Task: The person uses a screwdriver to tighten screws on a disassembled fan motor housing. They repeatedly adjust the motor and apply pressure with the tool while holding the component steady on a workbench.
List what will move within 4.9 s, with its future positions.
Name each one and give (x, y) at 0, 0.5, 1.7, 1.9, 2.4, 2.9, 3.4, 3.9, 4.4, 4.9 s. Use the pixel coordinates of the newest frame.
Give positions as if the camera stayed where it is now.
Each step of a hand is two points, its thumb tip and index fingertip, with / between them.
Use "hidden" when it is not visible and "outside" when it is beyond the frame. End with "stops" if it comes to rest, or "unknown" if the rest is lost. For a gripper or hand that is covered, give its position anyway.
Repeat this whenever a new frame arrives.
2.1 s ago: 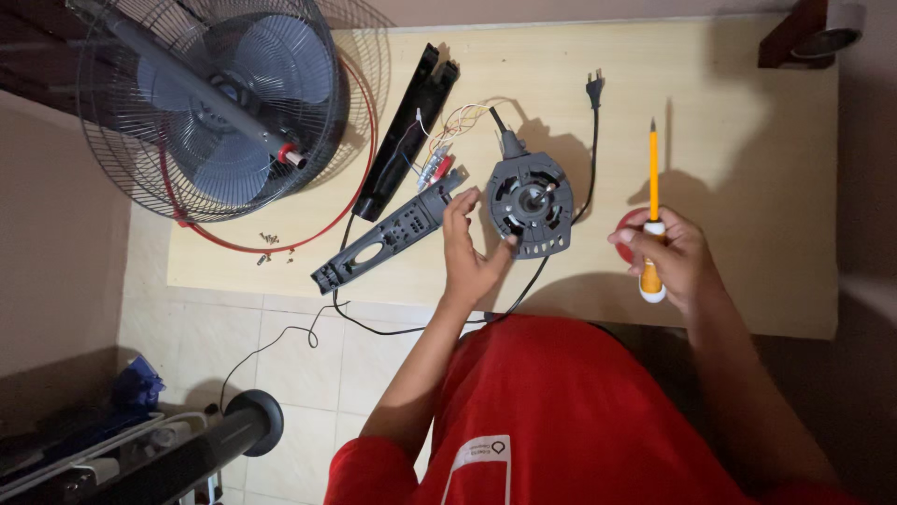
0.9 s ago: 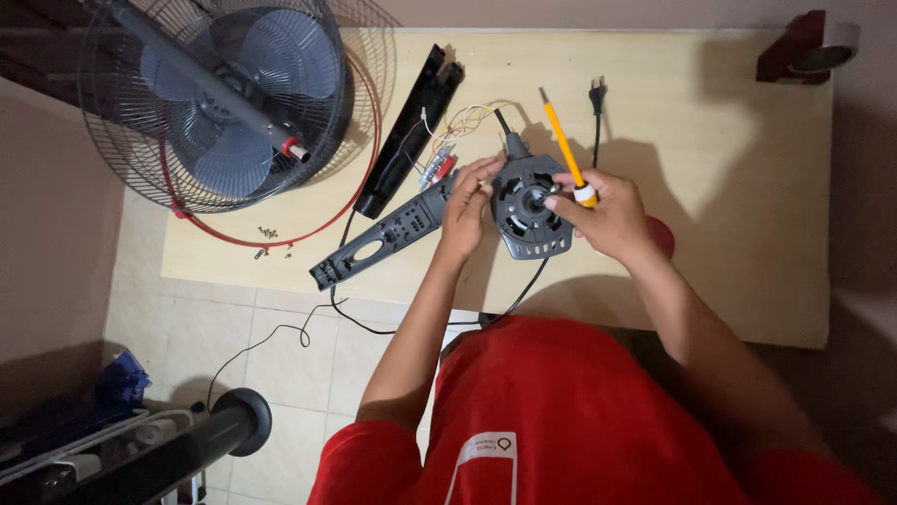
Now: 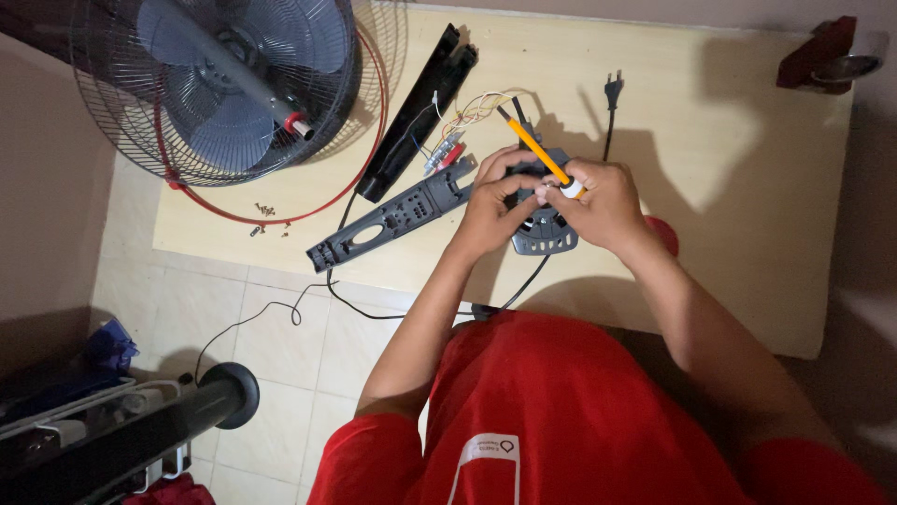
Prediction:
orange and white screwdriver handle: (573, 189) (600, 194) (595, 246) (593, 248) (582, 252) (583, 253) (581, 253) (589, 237) (590, 240) (691, 224)
orange screwdriver shaft: (534, 144) (574, 131) (590, 168) (589, 169) (586, 174) (591, 174) (589, 175) (581, 151) (586, 157) (622, 177)
left hand: (543, 201)/(546, 185) (542, 201)/(539, 189) (542, 192)/(533, 184) (541, 192)/(535, 184) (538, 191)/(535, 182) (539, 194)/(536, 185) (535, 193)/(534, 184) (531, 186)/(528, 180) stops
right hand: (543, 191)/(553, 186) (562, 193)/(567, 184) (553, 228)/(574, 205) (554, 228)/(570, 208) (551, 229)/(566, 209) (554, 227)/(568, 207) (552, 227)/(566, 210) (557, 212)/(569, 186) (557, 217)/(568, 193) (676, 238)/(681, 199)

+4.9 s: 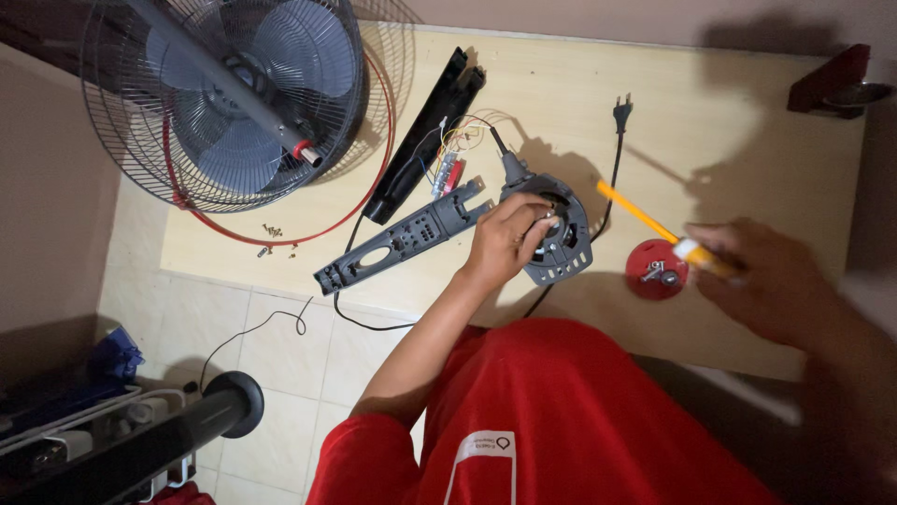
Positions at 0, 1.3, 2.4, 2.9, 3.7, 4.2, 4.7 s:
orange and white screwdriver handle: (708, 261) (626, 245) (615, 234) (609, 232) (596, 232) (596, 234) (630, 230)
orange screwdriver shaft: (636, 212) (564, 248) (560, 246) (558, 243) (554, 244) (554, 245) (569, 247)
gray fan motor housing: (548, 229) (522, 242) (517, 244) (518, 243) (523, 242) stops
right hand: (692, 275)/(696, 235) (624, 264)/(615, 233) (621, 254)/(608, 221) (606, 250)/(623, 209) (584, 247)/(608, 208) (583, 259)/(585, 211) (622, 253)/(627, 215)

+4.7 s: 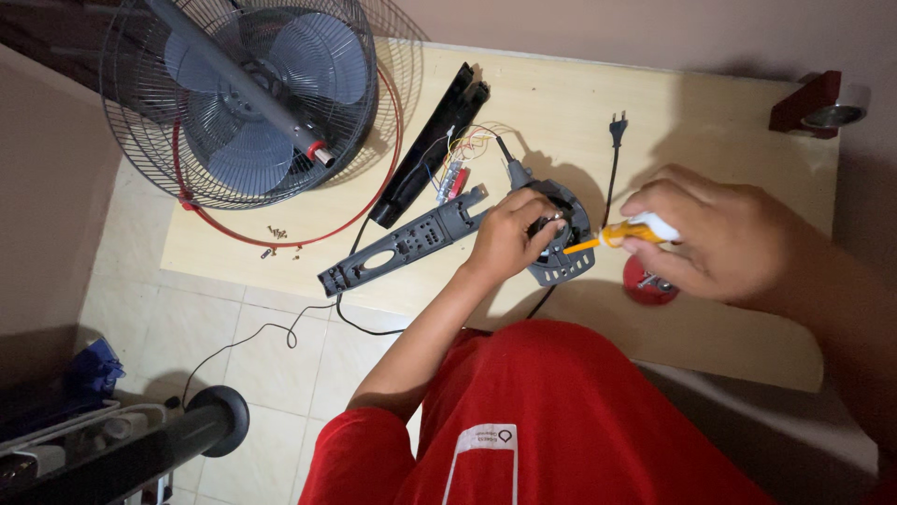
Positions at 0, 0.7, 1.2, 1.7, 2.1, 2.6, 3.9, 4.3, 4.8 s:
orange and white screwdriver handle: (639, 230) (569, 258) (566, 299) (570, 311) (585, 296) (641, 272) (638, 263) (755, 263) (661, 268)
orange screwdriver shaft: (580, 247) (493, 179) (567, 195) (562, 179) (559, 196) (544, 234) (569, 197) (639, 262) (594, 272)
gray fan motor housing: (555, 231) (540, 215) (540, 215) (540, 215) (540, 215) (540, 215) (540, 215) (561, 239) (563, 235)
left hand: (561, 224)/(554, 217) (522, 192)/(548, 170) (562, 231)/(584, 232) (562, 208)/(582, 212) (526, 221)/(534, 205) (516, 241)/(514, 223) (536, 201)/(535, 173) (551, 244)/(557, 226) (552, 240)/(549, 229)
right hand: (632, 253)/(636, 216) (590, 257)/(574, 239) (578, 252)/(559, 232) (577, 256)/(555, 236) (583, 283)/(559, 267) (632, 264)/(615, 228) (628, 281)/(625, 241) (729, 281)/(763, 239) (649, 284)/(676, 245)

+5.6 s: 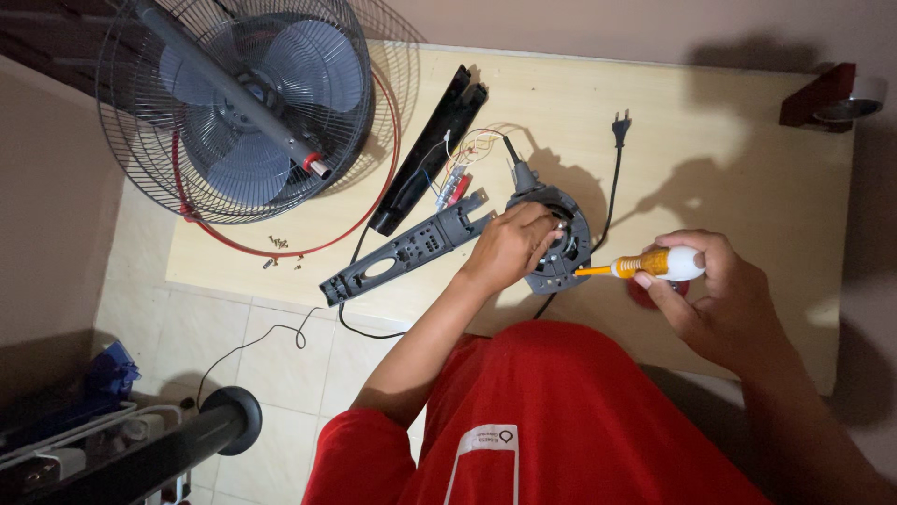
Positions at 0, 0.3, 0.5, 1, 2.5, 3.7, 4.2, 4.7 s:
orange and white screwdriver handle: (659, 264) (656, 265) (657, 271) (712, 274) (595, 272) (637, 257) (623, 253) (613, 252)
orange screwdriver shaft: (591, 271) (593, 275) (593, 276) (638, 303) hidden (577, 259) (566, 259) (564, 257)
right hand: (645, 280)/(670, 242) (643, 280)/(670, 244) (641, 284)/(668, 248) (688, 277)/(722, 249) (566, 277)/(581, 239) (627, 270)/(642, 229) (616, 266)/(629, 226) (606, 268)/(618, 225)

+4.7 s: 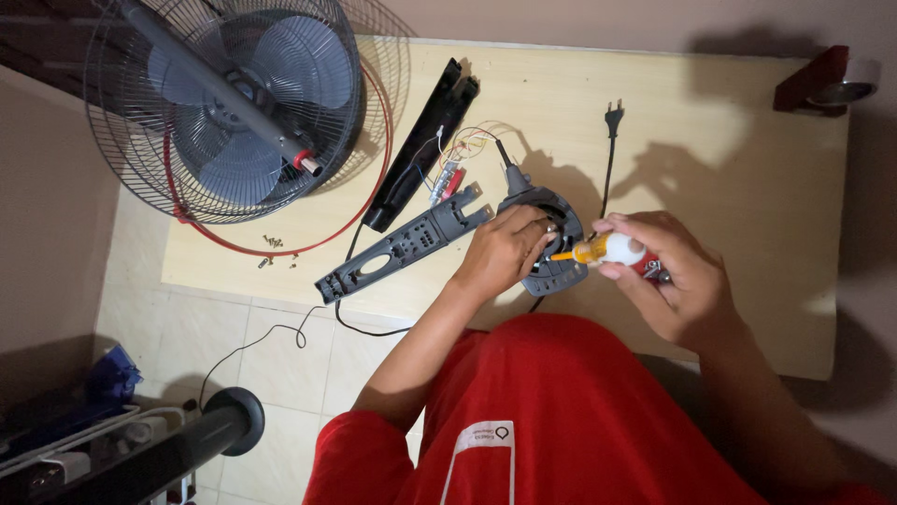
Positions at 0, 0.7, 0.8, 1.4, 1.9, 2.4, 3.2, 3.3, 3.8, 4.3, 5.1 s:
orange and white screwdriver handle: (610, 250) (571, 254) (567, 254) (569, 257) (564, 254) (566, 258) (584, 238) (586, 245) (568, 253) stops
right hand: (604, 266)/(614, 223) (580, 269)/(567, 241) (580, 269)/(566, 242) (580, 285)/(567, 249) (574, 271)/(562, 239) (582, 281)/(555, 240) (587, 269)/(551, 229) (594, 271)/(545, 233) (581, 278)/(556, 237) (574, 276)/(552, 234) (569, 278)/(559, 263)

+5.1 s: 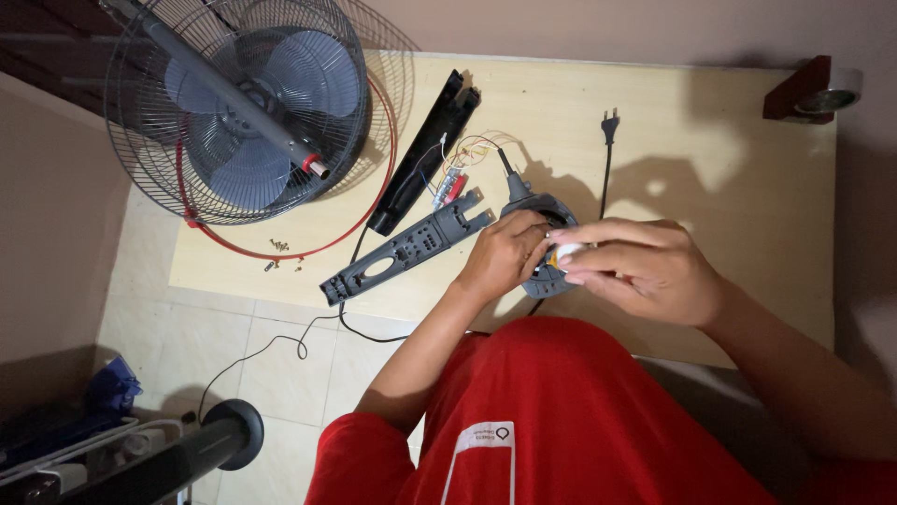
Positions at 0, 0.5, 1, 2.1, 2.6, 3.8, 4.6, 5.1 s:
orange and white screwdriver handle: (568, 255) (567, 258) (595, 251) (574, 256) (568, 250) (568, 251) (589, 258) (560, 258)
right hand: (572, 281)/(562, 265) (583, 277)/(566, 256) (577, 275)/(600, 241) (590, 268)/(558, 239) (589, 264)/(565, 234) (579, 268)/(580, 249) (575, 261)/(574, 244) (576, 270)/(541, 241)

